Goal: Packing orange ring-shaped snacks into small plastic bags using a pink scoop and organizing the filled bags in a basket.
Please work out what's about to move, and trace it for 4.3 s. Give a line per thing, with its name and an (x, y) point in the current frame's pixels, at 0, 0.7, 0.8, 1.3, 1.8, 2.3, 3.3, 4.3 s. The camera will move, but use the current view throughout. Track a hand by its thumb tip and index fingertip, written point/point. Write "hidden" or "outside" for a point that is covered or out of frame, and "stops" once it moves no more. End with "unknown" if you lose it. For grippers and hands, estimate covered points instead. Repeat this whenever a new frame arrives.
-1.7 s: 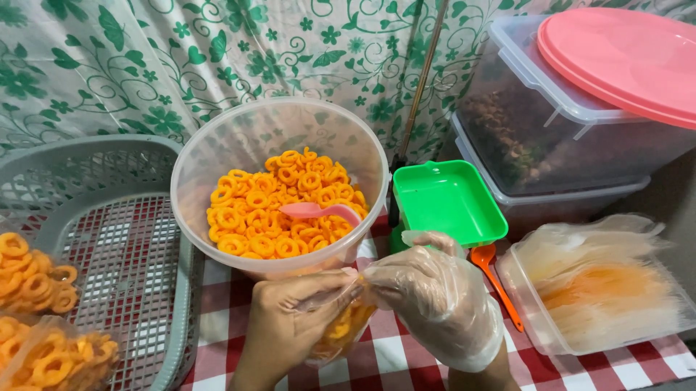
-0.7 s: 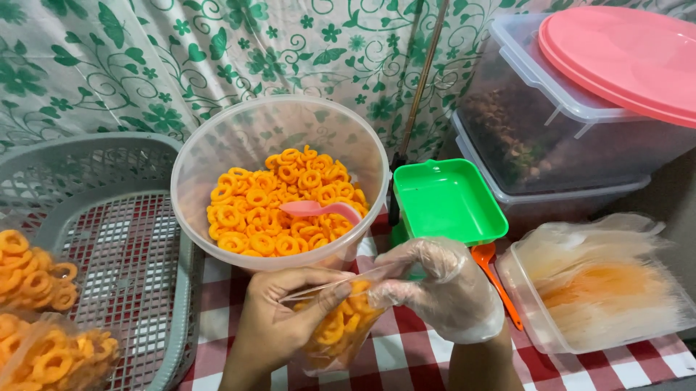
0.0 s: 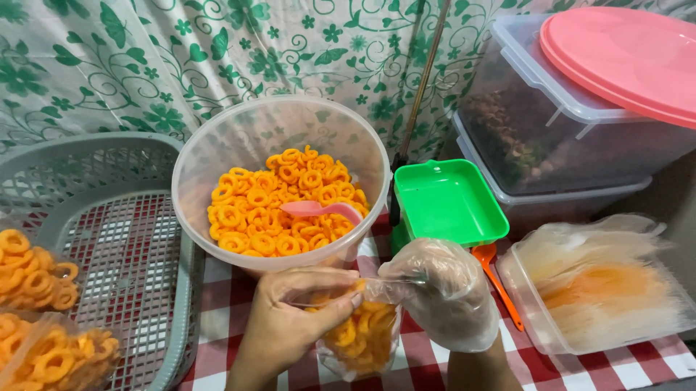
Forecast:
clear plastic bag filled with orange snack rings: (361, 326) (355, 338) (352, 333) (347, 332) (353, 333) (353, 326) (347, 331) (334, 329)
left hand: (358, 299)/(357, 282) (354, 307)/(358, 302) (353, 307)/(357, 301) (350, 309)/(356, 306) (356, 319)/(356, 303) (351, 301)/(355, 289) (343, 302)/(345, 287) (332, 302)/(336, 290)
right hand: (412, 289)/(396, 279) (376, 300)/(387, 291) (377, 308)/(382, 293) (379, 314)/(379, 305) (386, 299)/(405, 301) (389, 286)/(390, 286) (394, 289)/(382, 286) (376, 294)/(369, 283)

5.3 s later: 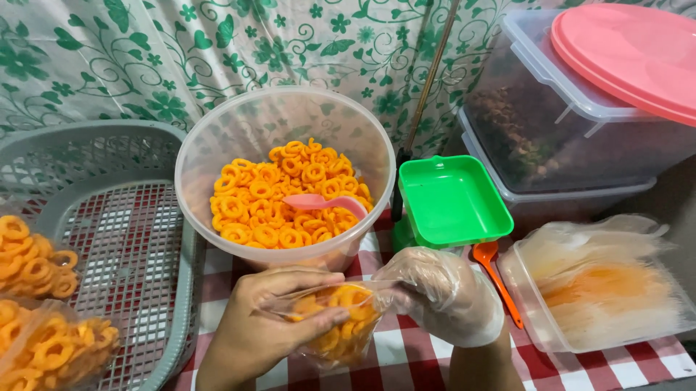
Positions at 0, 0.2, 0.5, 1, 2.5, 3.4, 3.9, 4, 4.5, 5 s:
clear plastic bag filled with orange snack rings: (337, 319) (337, 311) (339, 309) (332, 307) (335, 326) (359, 327) (365, 310) (364, 304) (360, 297) (369, 302)
left hand: (342, 316)/(340, 280) (344, 317)/(340, 281) (345, 311)/(341, 275) (337, 303)/(332, 277) (345, 305)/(352, 290) (356, 309)/(357, 302) (349, 308)/(345, 285) (347, 301)/(345, 284) (333, 279)/(344, 282) (359, 289)/(354, 276)
right hand: (385, 293)/(378, 284) (385, 290)/(376, 280) (388, 282)/(388, 269) (382, 271)/(370, 267) (372, 303)/(358, 295) (387, 293)/(380, 292) (396, 286)/(387, 287) (395, 283)/(388, 284) (397, 283)/(391, 282) (401, 268)/(394, 269)

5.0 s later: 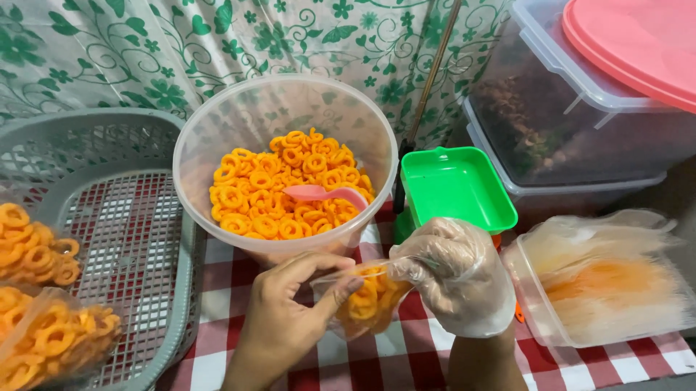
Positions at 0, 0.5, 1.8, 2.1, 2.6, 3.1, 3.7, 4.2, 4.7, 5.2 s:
clear plastic bag filled with orange snack rings: (368, 296) (370, 298) (372, 300) (372, 294) (355, 289) (375, 300) (364, 313) (352, 301) (354, 309) (345, 330)
left hand: (358, 283)/(354, 270) (356, 282)/(356, 271) (347, 284)/(348, 271) (344, 286)/(344, 273) (307, 265)/(324, 264) (362, 284)/(360, 277) (363, 297)/(364, 286) (359, 291)/(359, 282) (356, 294)/(359, 281) (363, 307)/(356, 303)
right hand: (401, 262)/(394, 263) (399, 258)/(396, 266) (412, 262)/(409, 268) (410, 267)/(407, 265) (394, 267)/(396, 266) (405, 266)/(405, 266) (392, 291)/(386, 281) (380, 276)/(371, 274) (378, 282)/(373, 271) (384, 301)/(383, 290)

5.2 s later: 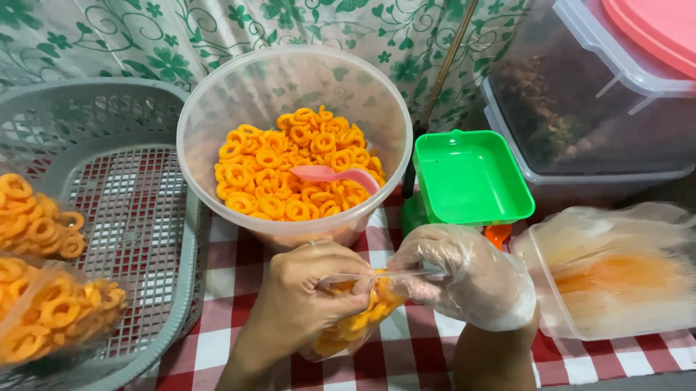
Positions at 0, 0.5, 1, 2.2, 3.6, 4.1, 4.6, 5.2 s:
clear plastic bag filled with orange snack rings: (353, 313) (355, 322) (347, 318) (354, 301) (254, 356) outside (35, 141) (21, 163)
left hand: (372, 291)/(365, 287) (376, 290)/(376, 285) (361, 280)/(360, 284) (370, 267)/(379, 255) (174, 375)/(189, 341) outside outside outside
right hand: (395, 286)/(394, 274) (396, 285)/(399, 282) (381, 275)/(376, 276) (386, 268)/(385, 254) (257, 314)/(241, 298) outside (8, 87)/(21, 97) (7, 123)/outside

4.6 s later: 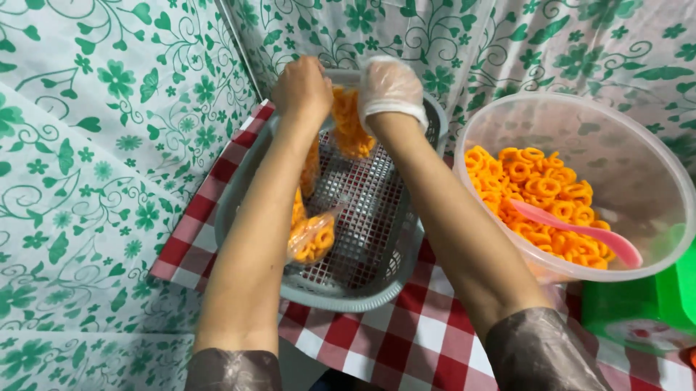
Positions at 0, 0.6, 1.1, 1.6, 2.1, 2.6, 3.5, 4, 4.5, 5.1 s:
clear plastic bag filled with orange snack rings: (349, 117) (324, 126) (308, 120) (307, 123) (343, 135) (400, 155) stops
left hand: (327, 84)/(321, 81) (299, 101)/(295, 101) (281, 110)/(274, 110) (301, 92)/(279, 105) (436, 68)/(402, 45) outside outside outside outside outside
right hand: (367, 81)/(367, 89) (337, 100)/(328, 97) (335, 108)/(350, 66) (334, 120)/(358, 82) (477, 163)/(535, 97) outside (695, 304)/(686, 283) outside/(691, 303) outside outside

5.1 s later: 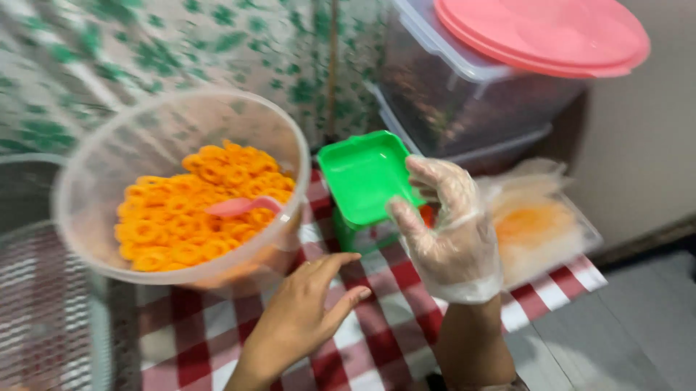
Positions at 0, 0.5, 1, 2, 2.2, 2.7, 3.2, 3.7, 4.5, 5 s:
empty clear plastic bag: hidden (509, 224) (516, 225) (479, 199) (346, 242) (205, 298) (199, 299) (218, 297) (208, 294) (203, 293)
left hand: (368, 294)/(361, 257) (484, 234)/(481, 223) (470, 215)/(477, 215) (294, 257)/(292, 250) (236, 276)/(201, 262) (302, 294)/(163, 257) (317, 302)/(205, 255) (325, 316)/(266, 262) (326, 314)/(257, 270) (310, 280)/(274, 247)
right hand: (399, 202)/(414, 162) (583, 242)/(579, 205) (577, 239)/(573, 216) (473, 222)/(491, 190) (393, 257)/(401, 245) (270, 298)/(255, 275) (278, 289)/(263, 282) (268, 278)/(256, 295) (267, 292)/(263, 291) (286, 286)/(281, 273)

